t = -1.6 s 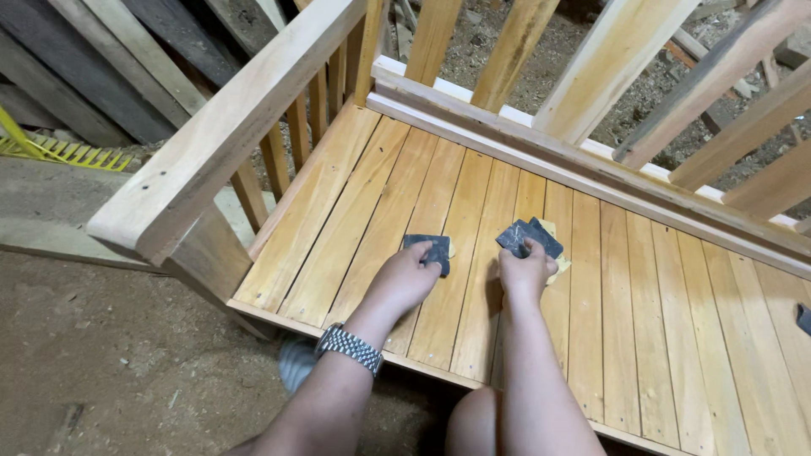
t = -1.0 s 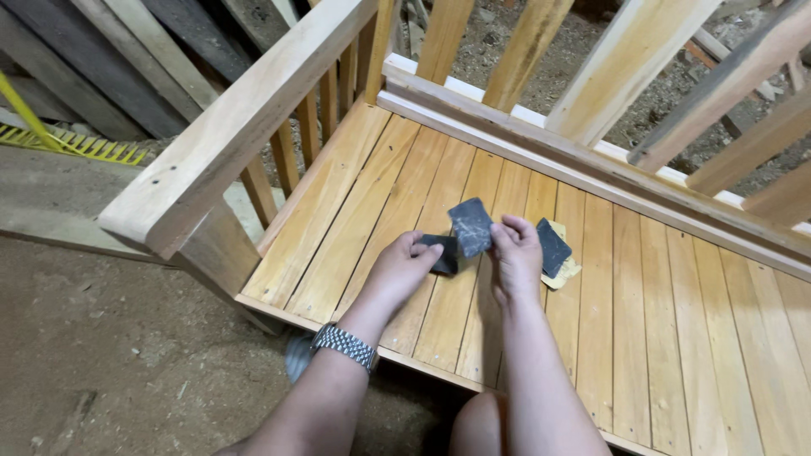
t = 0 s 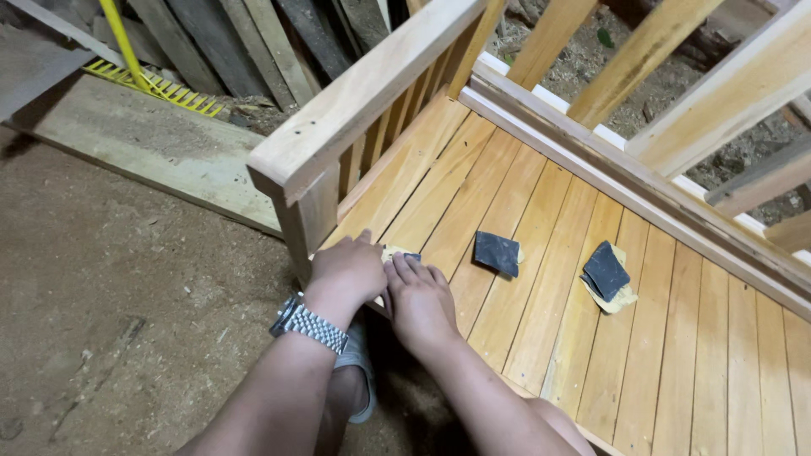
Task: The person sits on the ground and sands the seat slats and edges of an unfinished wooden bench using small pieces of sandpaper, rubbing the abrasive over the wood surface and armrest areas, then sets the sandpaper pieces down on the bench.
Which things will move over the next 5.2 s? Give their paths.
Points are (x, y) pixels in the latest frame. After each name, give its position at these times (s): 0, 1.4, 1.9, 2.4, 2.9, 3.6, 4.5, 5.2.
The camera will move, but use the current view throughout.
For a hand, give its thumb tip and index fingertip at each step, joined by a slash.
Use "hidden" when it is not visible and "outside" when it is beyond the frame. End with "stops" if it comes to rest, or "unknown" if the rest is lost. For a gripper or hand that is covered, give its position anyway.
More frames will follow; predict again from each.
folded dark sandpaper with yellow backing: (402, 260) (401, 225) (396, 224) (373, 212) (358, 227) (346, 244) (353, 230) (359, 236)
left hand: (379, 269)/(378, 249) (364, 273)/(370, 258) (353, 270)/(354, 252) (341, 274)/(344, 274) (317, 263)/(299, 257) (326, 238)/(304, 253) (326, 240)/(306, 251) (340, 247)/(327, 257)
right hand: (385, 292)/(389, 263) (398, 238)/(403, 223) (389, 243)/(396, 221) (366, 230)/(372, 208) (357, 246)/(359, 221) (353, 261)/(350, 235) (350, 253)/(355, 226) (358, 252)/(364, 229)

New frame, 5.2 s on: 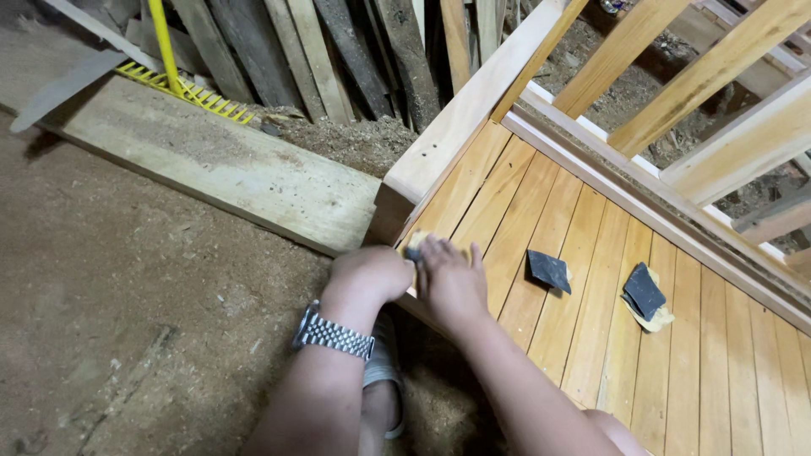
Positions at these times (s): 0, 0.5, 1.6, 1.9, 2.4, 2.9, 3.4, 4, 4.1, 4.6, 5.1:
folded dark sandpaper with yellow backing: (419, 250) (429, 229) (433, 203) (424, 221) (434, 208) (442, 203) (440, 202) (445, 190) (445, 185) (458, 182) (461, 180)
left hand: (410, 260)/(390, 269) (430, 271)/(401, 265) (443, 260)/(434, 242) (452, 257)/(440, 245) (454, 257)/(439, 235) (444, 273)/(429, 263) (450, 259)/(435, 239) (454, 262)/(440, 226) (458, 259)/(442, 221) (461, 261)/(445, 218) (464, 261)/(445, 215)
right hand: (420, 264)/(424, 242) (429, 247)/(434, 225) (432, 229)/(437, 198) (424, 249)/(432, 216) (435, 238)/(442, 205) (448, 219)/(447, 199) (448, 218)/(447, 202) (449, 206)/(449, 188) (448, 196)/(450, 178) (459, 199)/(463, 179) (459, 196)/(463, 172)

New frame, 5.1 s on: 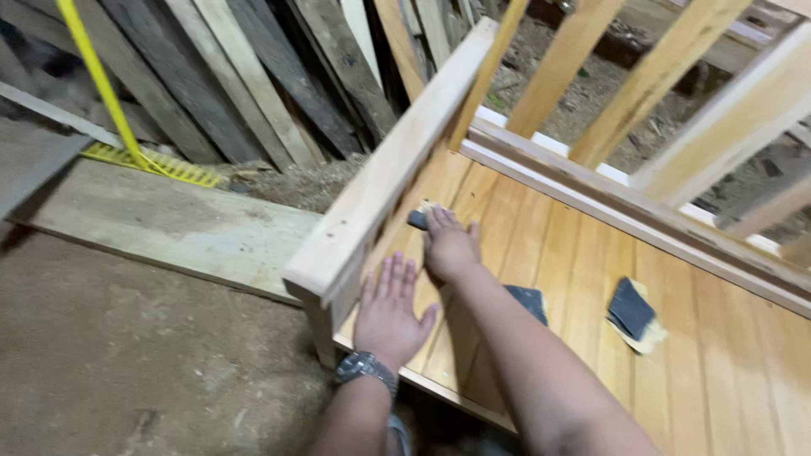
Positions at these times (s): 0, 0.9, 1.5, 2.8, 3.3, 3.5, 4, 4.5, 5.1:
folded dark sandpaper with yellow backing: (423, 217) (432, 207) (433, 189) (435, 195) (431, 192) (438, 182) (436, 175) (433, 176) (434, 164)
left hand: (433, 306)/(407, 259) (431, 278)/(414, 241) (439, 280)/(414, 235) (446, 275)/(421, 227) (437, 264)/(425, 225) stops
right hand: (423, 234)/(425, 207) (437, 222)/(436, 202) (433, 205)/(436, 181) (428, 218)/(433, 191) (429, 211)/(430, 188) (437, 201)/(436, 179) (435, 194)/(434, 171) (435, 192)/(433, 175) (430, 179)/(432, 160)

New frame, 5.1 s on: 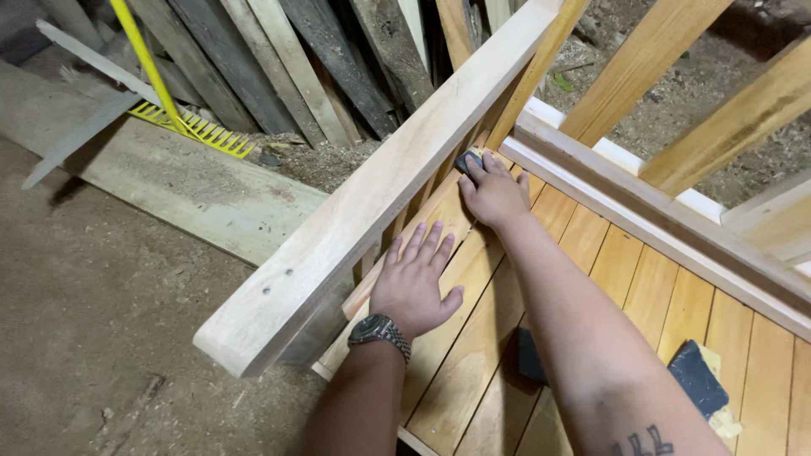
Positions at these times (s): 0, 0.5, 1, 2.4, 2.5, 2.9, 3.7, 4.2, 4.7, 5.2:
folded dark sandpaper with yellow backing: (470, 162) (475, 157) (473, 159) (488, 170) (487, 167) (474, 174) (461, 186) (475, 200) (479, 187) (482, 193)
right hand: (462, 181)/(469, 157) (462, 181)/(474, 153) (461, 182)/(476, 155) (470, 189)/(495, 163) (463, 188)/(490, 161) (468, 195)/(480, 166) (446, 211)/(468, 180) (448, 236)/(455, 200) (452, 224)/(460, 191) (494, 219)/(487, 198)

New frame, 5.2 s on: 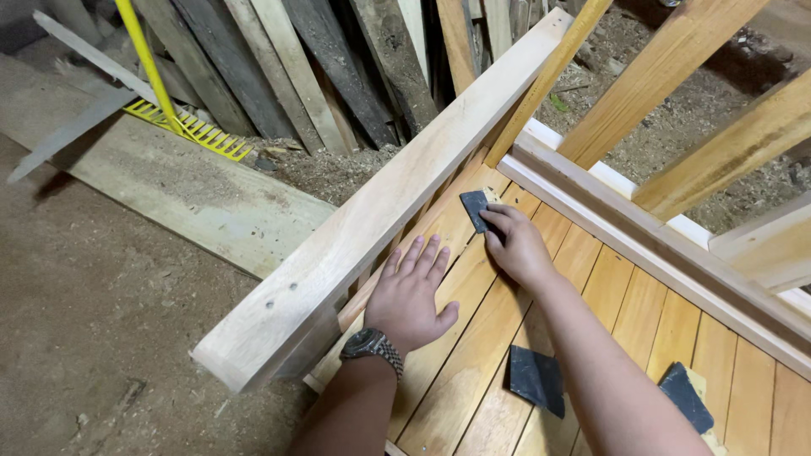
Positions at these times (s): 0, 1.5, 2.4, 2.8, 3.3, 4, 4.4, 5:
folded dark sandpaper with yellow backing: (479, 209) (473, 228) (482, 222) (471, 219) (471, 221) (478, 209) (481, 204) (481, 190)
right hand: (490, 235)/(484, 213) (467, 235)/(482, 217) (487, 217)/(480, 206) (454, 239)/(462, 219) (459, 233)/(467, 202) (464, 219)/(466, 204) (475, 225)/(463, 199) (471, 204)/(463, 189)

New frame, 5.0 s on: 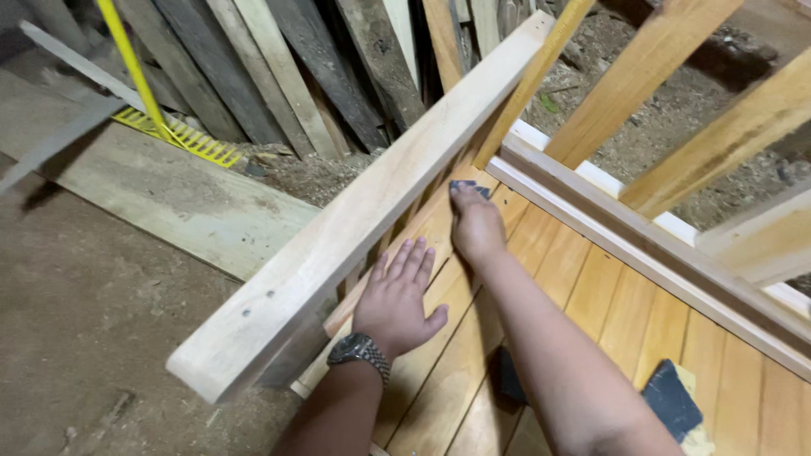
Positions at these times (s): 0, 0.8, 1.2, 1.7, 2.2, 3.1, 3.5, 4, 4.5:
folded dark sandpaper with yellow backing: (469, 191) (485, 191) (479, 189) (478, 197) (491, 201) (498, 214) (502, 230) (505, 228) (512, 226)
right hand: (459, 205)/(452, 190) (481, 217)/(469, 186) (474, 210)/(467, 184) (474, 225)/(464, 194) (481, 222)/(476, 196) (494, 239)/(487, 209) (494, 254)/(487, 224) (505, 251)/(493, 222) (508, 249)/(501, 224)

